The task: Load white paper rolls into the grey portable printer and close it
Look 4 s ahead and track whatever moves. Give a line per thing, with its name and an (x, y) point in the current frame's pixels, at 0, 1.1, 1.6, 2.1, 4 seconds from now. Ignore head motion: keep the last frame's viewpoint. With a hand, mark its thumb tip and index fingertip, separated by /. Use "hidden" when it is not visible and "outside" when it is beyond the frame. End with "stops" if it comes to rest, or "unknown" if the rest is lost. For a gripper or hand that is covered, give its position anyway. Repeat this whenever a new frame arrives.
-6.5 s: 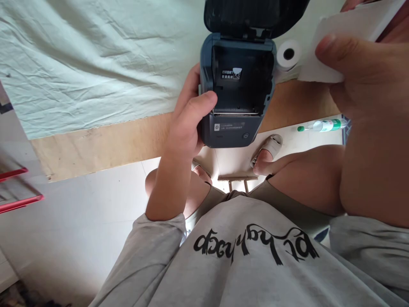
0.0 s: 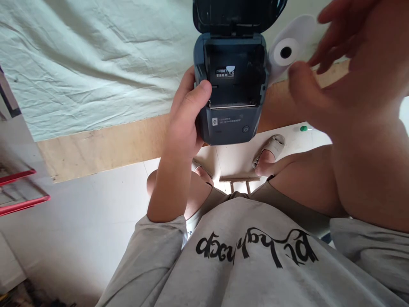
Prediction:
grey portable printer: (230, 84) (227, 91) (226, 89) (227, 93) (234, 84)
thick white paper roll: (284, 55) (289, 60) (289, 57) (243, 67) (236, 122)
left hand: (208, 75)/(220, 69) (203, 82)/(214, 69) (205, 77)/(217, 70) (213, 91)/(217, 69) (182, 74)/(201, 34)
right hand: (313, 69)/(324, 20) (289, 88)/(285, 32) (284, 81)/(287, 23) (266, 86)/(255, 56) (254, 95)/(264, 18)

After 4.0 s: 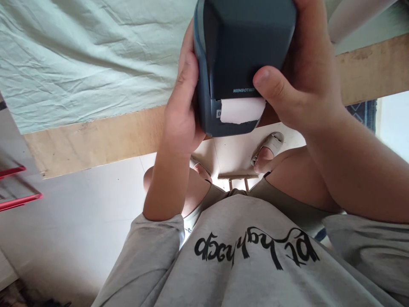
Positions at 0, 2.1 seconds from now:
thick white paper roll: (242, 110) (311, 47)
left hand: (184, 53)/outside (213, 65)/(223, 41)
right hand: (264, 78)/outside (318, 57)/(301, 31)

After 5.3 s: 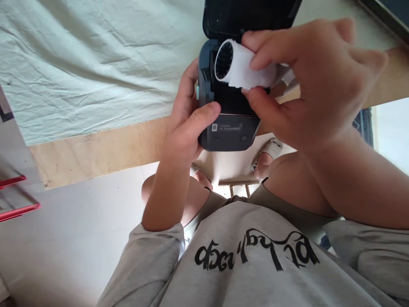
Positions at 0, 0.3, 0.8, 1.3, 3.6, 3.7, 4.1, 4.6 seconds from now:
thick white paper roll: (286, 78) (286, 78) (286, 78) (286, 78) (286, 78) (286, 78) (286, 78) (291, 62)
thin white paper roll: (246, 65) (243, 66) (236, 103) (238, 127) hidden hidden hidden hidden
left hand: (215, 101)/(210, 56) (214, 98)/(213, 56) (225, 124)/(220, 71) (226, 121)/(210, 58) (200, 87)/(222, 81) (202, 87)/(225, 80) (205, 89)/(226, 81) (206, 85)/(224, 77)
right hand: (265, 91)/(256, 61) (260, 94)/(252, 74) unknown

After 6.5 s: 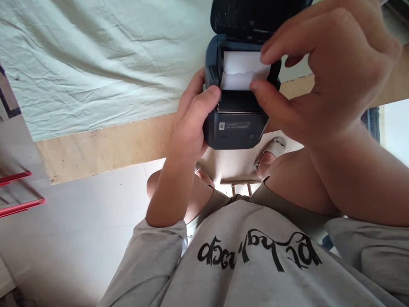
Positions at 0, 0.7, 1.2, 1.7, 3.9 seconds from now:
grey portable printer: (242, 90) (244, 85) (245, 87) (246, 89) (250, 89)
thick white paper roll: hidden hidden (254, 102) (252, 125) hidden
left hand: (217, 82)/(236, 72) (224, 98)/(234, 55) (237, 121)/(222, 48) (236, 103)/(222, 55) (222, 76)/(259, 65)
right hand: (265, 99)/(271, 60) (266, 116)/(250, 106) unknown

